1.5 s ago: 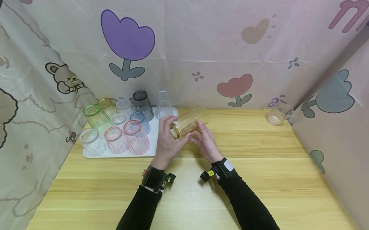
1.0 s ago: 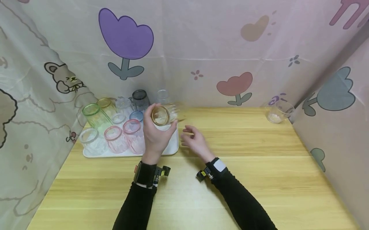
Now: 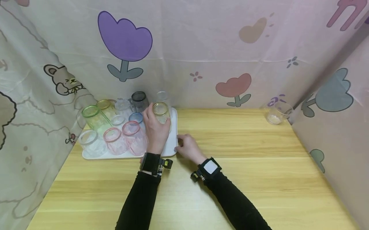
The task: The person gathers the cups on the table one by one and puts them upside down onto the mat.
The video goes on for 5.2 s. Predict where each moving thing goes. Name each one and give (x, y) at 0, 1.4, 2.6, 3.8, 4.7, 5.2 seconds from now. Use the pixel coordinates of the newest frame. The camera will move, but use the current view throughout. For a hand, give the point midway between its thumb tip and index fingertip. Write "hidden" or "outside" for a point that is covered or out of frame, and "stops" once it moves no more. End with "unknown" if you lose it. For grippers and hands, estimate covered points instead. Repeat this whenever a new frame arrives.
left hand: (161, 110) (163, 112) (179, 145) stops
right hand: (177, 145) (181, 137) (238, 105) (290, 108) (286, 108) (291, 107)

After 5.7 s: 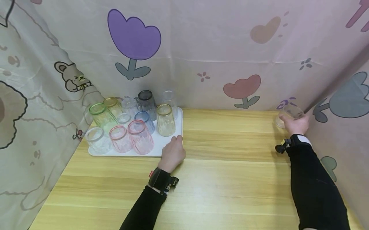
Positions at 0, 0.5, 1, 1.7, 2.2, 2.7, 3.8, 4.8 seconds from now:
short clear glass cup: (289, 117) (288, 116) (272, 114) (230, 110) (204, 119) (193, 122) (178, 121) (169, 129)
left hand: (183, 146) (183, 146) (184, 147) (189, 137) (192, 126) (193, 126) (181, 121) (173, 128)
right hand: (300, 113) (298, 114) (285, 108) (244, 107) (215, 112) (204, 117) (194, 127) (183, 155)

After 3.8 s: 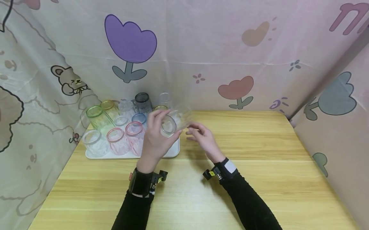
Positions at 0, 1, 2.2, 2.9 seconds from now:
short clear glass cup: (175, 121) (166, 130) (166, 139) (165, 139)
left hand: (177, 121) (171, 128) (169, 138) (167, 136)
right hand: (191, 127) (180, 155) stops

